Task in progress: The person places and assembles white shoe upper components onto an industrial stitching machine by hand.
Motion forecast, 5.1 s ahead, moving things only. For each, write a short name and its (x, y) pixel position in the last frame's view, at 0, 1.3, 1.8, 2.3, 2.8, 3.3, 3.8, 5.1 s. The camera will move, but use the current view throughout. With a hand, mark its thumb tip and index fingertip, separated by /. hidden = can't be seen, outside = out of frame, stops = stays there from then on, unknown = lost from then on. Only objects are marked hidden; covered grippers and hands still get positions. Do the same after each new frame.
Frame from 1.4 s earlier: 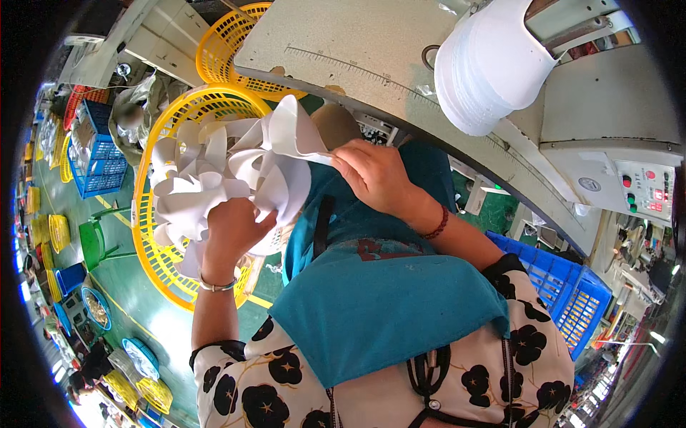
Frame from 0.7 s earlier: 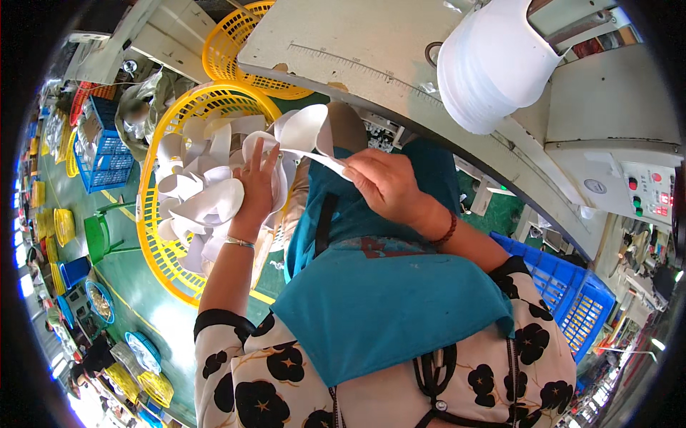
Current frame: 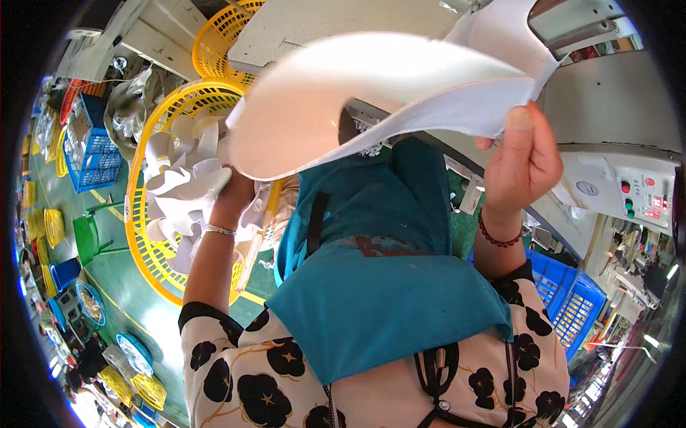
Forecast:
white shoe upper: (359, 86) hidden hidden hidden hidden hidden (593, 29) (513, 63)
white shoe upper: hidden (315, 191) (315, 191) (315, 191) (315, 191) (315, 191) (315, 191) (290, 171)

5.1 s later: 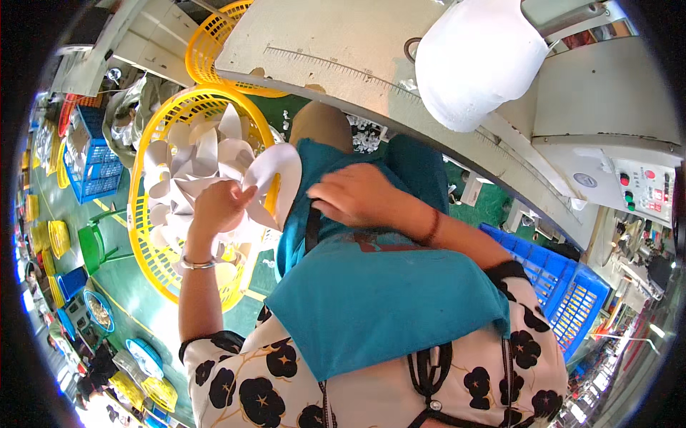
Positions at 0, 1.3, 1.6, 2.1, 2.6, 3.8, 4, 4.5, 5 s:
white shoe upper: (274, 180) (473, 226) (429, 181) (656, 141) hidden hidden hidden outside (555, 11)
white shoe upper: hidden (248, 173) (250, 181) (284, 213) stops
left hand: (251, 189)/(236, 200) (231, 192)/(230, 190) (236, 198)/(231, 166) (537, 111)/(531, 87) unknown
right hand: (325, 213)/(318, 195) (459, 181)/(438, 199) (472, 185)/(452, 166) (565, 115)/(543, 71) unknown

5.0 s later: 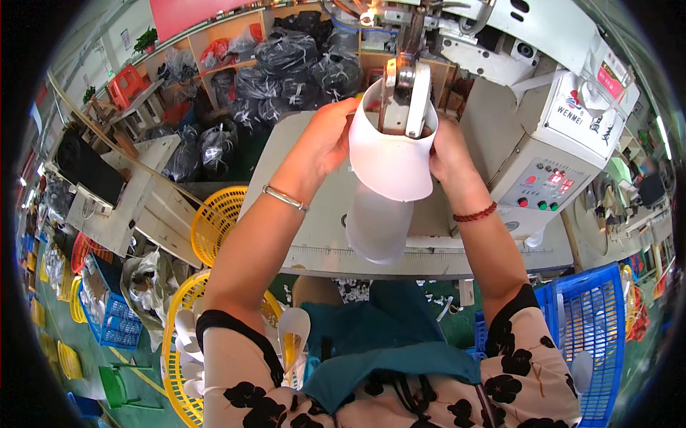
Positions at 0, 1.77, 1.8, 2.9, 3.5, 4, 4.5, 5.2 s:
white shoe upper: (391, 158) (384, 206) stops
white shoe upper: (294, 330) (298, 306) (297, 300) (404, 117) (402, 120) (399, 122) (397, 135) (395, 139)
left hand: (363, 97)/(378, 102) (251, 294)/(283, 290) (254, 288)/(297, 283) (376, 60)/(384, 68) (371, 53)/(388, 63) (371, 52)/(386, 65) (367, 63)/(380, 75) (360, 73)/(378, 83)
right hand: (421, 110)/(406, 108) (322, 312)/(316, 309) (325, 308)/(319, 305) (456, 79)/(450, 85) (453, 84)/(441, 83) (452, 83)/(433, 76) (442, 94)/(432, 100) (439, 98)/(423, 99)

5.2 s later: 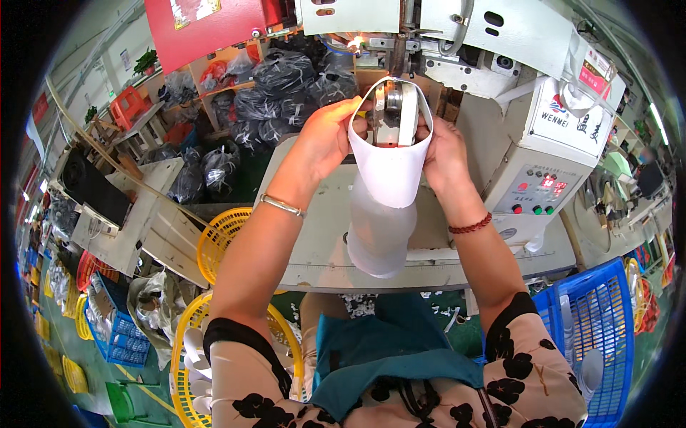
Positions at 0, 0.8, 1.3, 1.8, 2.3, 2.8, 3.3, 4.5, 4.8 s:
white shoe upper: (390, 158) (371, 165) (370, 167) (371, 165) (381, 211) stops
left hand: (354, 97)/(371, 105) (345, 108)/(362, 109) (340, 108)/(355, 106) (350, 110)/(361, 105) (316, 122)/(323, 128) (326, 148)/(330, 147) (329, 147)/(326, 157) (337, 149)/(338, 154) (337, 151)/(344, 157)
right hand: (431, 115)/(416, 117) (499, 218)/(480, 223) (541, 219)/(526, 224) (538, 215)/(523, 224) (540, 217)/(525, 226) stops

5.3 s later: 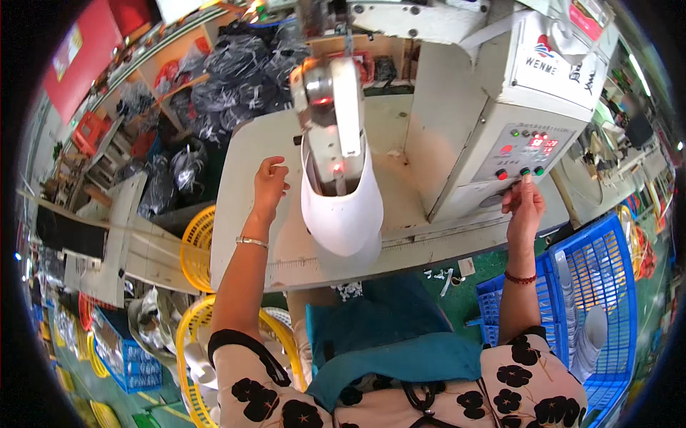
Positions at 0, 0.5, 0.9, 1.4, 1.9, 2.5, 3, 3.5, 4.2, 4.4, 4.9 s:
white shoe upper: (343, 212) (343, 212) (343, 212) (343, 212) (343, 212) (343, 212) (343, 212) (347, 184) (350, 158) (357, 148) (374, 126)
left hand: (284, 168)/(284, 161) (245, 283)/(246, 278) (246, 264)/(248, 259) (308, 134)/(314, 138) (304, 143)/(308, 138) (252, 347)/(248, 340) (266, 243)/(261, 224) (322, 114)/(331, 105) (311, 123)/(316, 111) (315, 137)/(320, 123) (353, 175)/(341, 170)
right hand: (528, 175)/(514, 192) (524, 186)/(509, 200) (443, 206)/(440, 224) (413, 230)/(418, 236) (413, 231)/(419, 237) (416, 224)/(417, 231) (367, 188)/(377, 135) (366, 190)/(371, 164) (369, 207)/(378, 150) (380, 198)/(386, 149) (411, 162)/(401, 123)

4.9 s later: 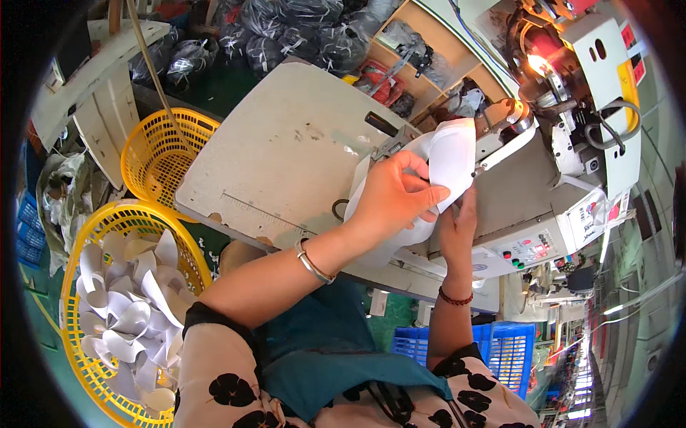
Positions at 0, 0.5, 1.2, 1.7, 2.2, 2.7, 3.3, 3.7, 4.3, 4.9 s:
white shoe upper: (452, 163) (455, 163) (463, 164) (465, 164) (466, 166) (461, 163) (448, 167) (432, 177) (432, 177) (420, 185)
left hand: (446, 192)/(427, 178) (449, 197)/(430, 186) (447, 203)/(430, 188) (449, 212)/(447, 150) (446, 212)/(446, 147) (451, 212)/(450, 146) (435, 163)/(427, 135) (422, 150)/(420, 128) (424, 145)/(425, 133) (412, 139)/(414, 134)
right hand: (448, 205)/(464, 174) (443, 204)/(463, 173) (448, 200)/(464, 178) (448, 197)/(451, 183) (442, 186)/(449, 170) unknown

